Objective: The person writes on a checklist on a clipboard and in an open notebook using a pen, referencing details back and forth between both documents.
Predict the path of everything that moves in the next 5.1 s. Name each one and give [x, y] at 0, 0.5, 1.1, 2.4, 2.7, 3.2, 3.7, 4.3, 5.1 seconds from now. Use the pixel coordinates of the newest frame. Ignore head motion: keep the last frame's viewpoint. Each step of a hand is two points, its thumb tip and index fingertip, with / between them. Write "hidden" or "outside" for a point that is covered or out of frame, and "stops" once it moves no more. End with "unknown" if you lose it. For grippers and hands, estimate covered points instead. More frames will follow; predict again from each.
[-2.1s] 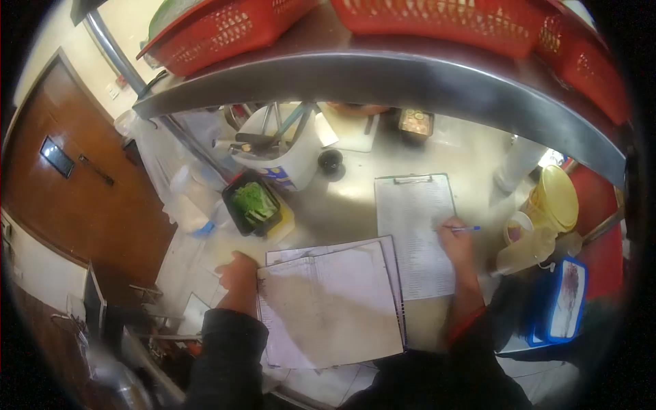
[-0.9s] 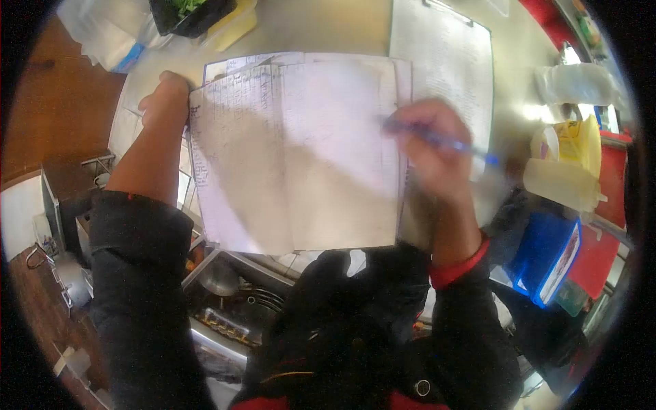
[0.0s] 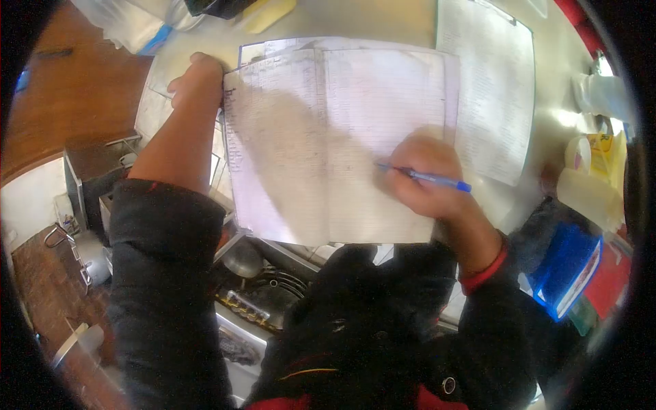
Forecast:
blue ballpoint pen: [425, 177] [422, 179] [442, 169] [438, 171] [444, 166] [572, 133] [551, 64] [547, 45] [535, 39]
left hand: [193, 59]/[172, 96] [194, 59]/[172, 99] [194, 60]/[171, 90] [198, 61]/[177, 81] [202, 57]/[179, 87] stops
right hand: [389, 175]/[402, 176] [392, 173]/[399, 173] [408, 165]/[411, 163] [405, 168]/[410, 163] [407, 164]/[411, 161] [559, 109]/[556, 97] [527, 43]/[525, 43] [520, 25]/[517, 26] [513, 24]/[511, 28]

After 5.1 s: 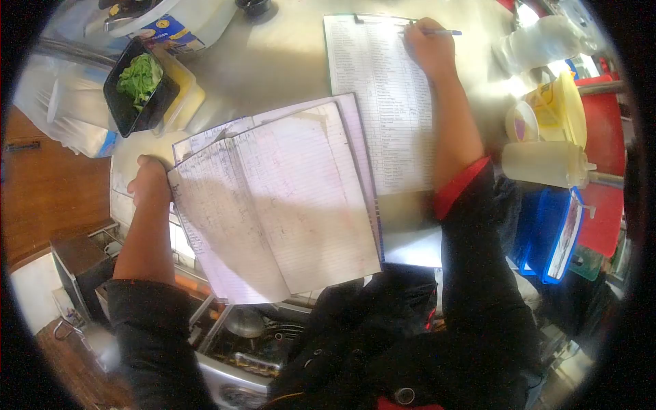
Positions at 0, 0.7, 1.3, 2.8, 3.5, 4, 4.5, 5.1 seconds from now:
blue ballpoint pen: [437, 32] [459, 31] [350, 229] [496, 104] [462, 98] [459, 101] [458, 99] [449, 102]
left hand: [147, 161]/[137, 184] [146, 170]/[141, 198] [146, 155]/[129, 181] [147, 159]/[139, 186] stops
right hand: [410, 28]/[410, 32] [416, 36]/[419, 32] [318, 228]/[318, 222] [457, 85]/[452, 74] [430, 93]/[427, 89] [427, 96]/[426, 97] [426, 91]/[424, 86] [427, 95]/[427, 87]

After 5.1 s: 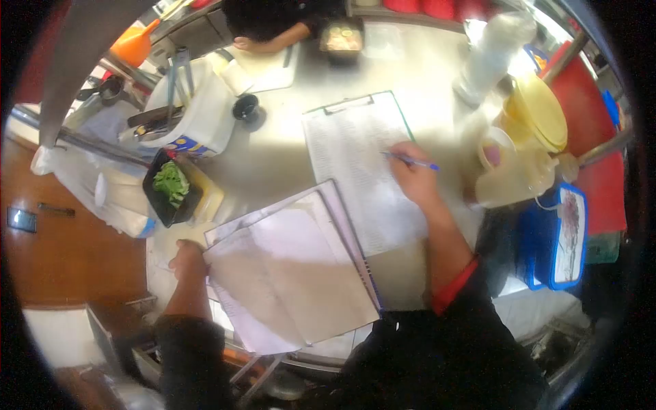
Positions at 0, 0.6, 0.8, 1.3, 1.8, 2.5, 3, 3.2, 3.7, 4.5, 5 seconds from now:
blue ballpoint pen: [412, 160] [412, 157] [411, 157] [412, 157] [413, 157] [420, 157] [414, 157] [413, 157] [413, 157] [424, 152] [414, 156]

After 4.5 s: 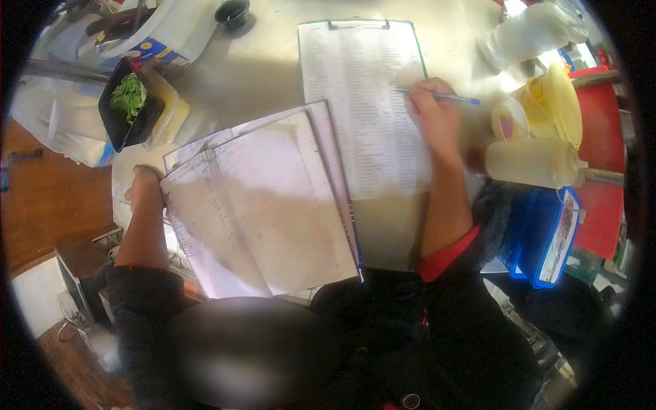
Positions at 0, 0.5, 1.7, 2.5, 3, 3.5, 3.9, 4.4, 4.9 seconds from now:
blue ballpoint pen: [444, 95] [435, 97] [330, 187] [345, 162] [349, 154] [352, 150] [350, 150] [347, 151] [374, 134]
blue Valiant record book: [258, 208] [258, 208] [258, 208] [258, 208] [258, 208] [258, 208] [253, 209] [252, 223] [286, 198]
left hand: [139, 167]/[134, 195] [136, 167]/[131, 197] [136, 168]/[131, 199] [137, 161]/[135, 192] [136, 165]/[132, 196] [132, 167]/[130, 200] [156, 255]/[154, 248] [200, 372]/[205, 326] [288, 289]/[290, 271]
right hand: [414, 90]/[412, 95] [405, 90]/[400, 86] [302, 209]/[302, 208] [319, 156]/[319, 148] [323, 150]/[318, 139] [319, 143]/[315, 132] [328, 141]/[327, 130] [325, 146]/[326, 133] [346, 121]/[336, 121]

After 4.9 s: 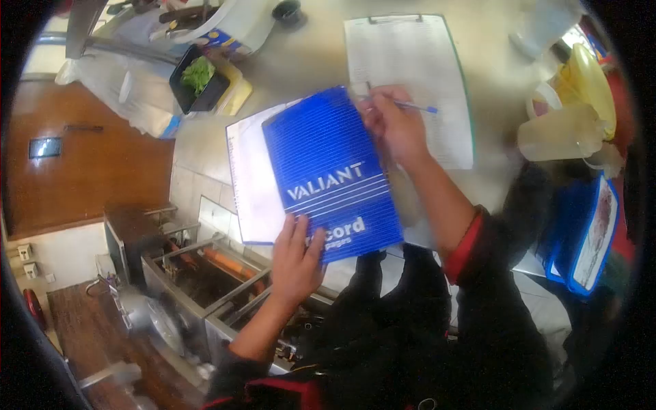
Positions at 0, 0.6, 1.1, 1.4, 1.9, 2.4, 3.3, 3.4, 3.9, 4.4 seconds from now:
blue ballpoint pen: [404, 105] [394, 111] [396, 109] [461, 75] [394, 33] [438, 59] [424, 140] stops
blue Valiant record book: [332, 174] [322, 47] [322, 41] [321, 42] [324, 45] [341, 36] [343, 15] stops
open ledger with pinkish pages and blue edges: [254, 182] [254, 182] [254, 182] [254, 182] [254, 182] [254, 182] [300, 181] [300, 182] [272, 175] [293, 178]
green clipboard with checklist: [412, 84] [412, 84] [412, 84] [412, 84] [421, 99] [425, 127] stops
left hand: [317, 251]/[320, 229] [265, 105]/[270, 76] [281, 79]/[303, 60] [278, 82]/[296, 62] [280, 89]/[297, 67] [291, 76]/[310, 58] [294, 223]/[253, 195] [297, 224]/[260, 193] [307, 250]/[266, 206] [314, 138]/[309, 105]
right hand: [378, 92]/[370, 93] [369, 104]/[366, 102] [370, 106]/[366, 107] [445, 59]/[442, 45] [396, 29]/[385, 15] [431, 57]/[426, 42] [420, 126]/[420, 106] [419, 127]/[418, 107] [423, 129]/[421, 108] [418, 127]/[419, 106]

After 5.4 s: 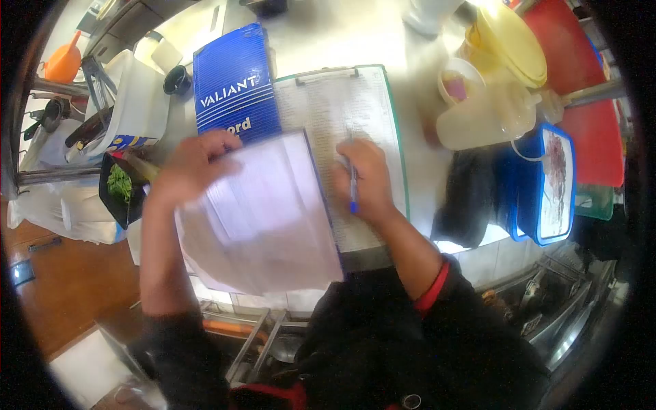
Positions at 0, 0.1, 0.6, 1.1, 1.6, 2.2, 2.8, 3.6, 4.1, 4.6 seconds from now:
blue ballpoint pen: [352, 176] [361, 173] [361, 176] [388, 165] [420, 130] [413, 125] [413, 133] [431, 160] stops
open ledger with pinkish pages and blue edges: [251, 215] [242, 193] [233, 172] [225, 175] stops
left hand: [237, 169]/[234, 150] [233, 133]/[233, 118] [235, 106]/[232, 90] [327, 177]/[325, 169] [397, 204]/[388, 194] [394, 217]/[389, 209] [396, 214]/[389, 210] [394, 216]/[389, 210] [393, 211]/[388, 209] [393, 209]/[389, 206]
right hand: [339, 168]/[340, 151] [344, 168]/[346, 150] [346, 165]/[349, 149] [365, 148]/[362, 140] [396, 108]/[386, 105] [402, 105]/[385, 107] [393, 127]/[387, 110] [401, 155]/[401, 145] [403, 153]/[406, 150] [401, 152]/[402, 152]

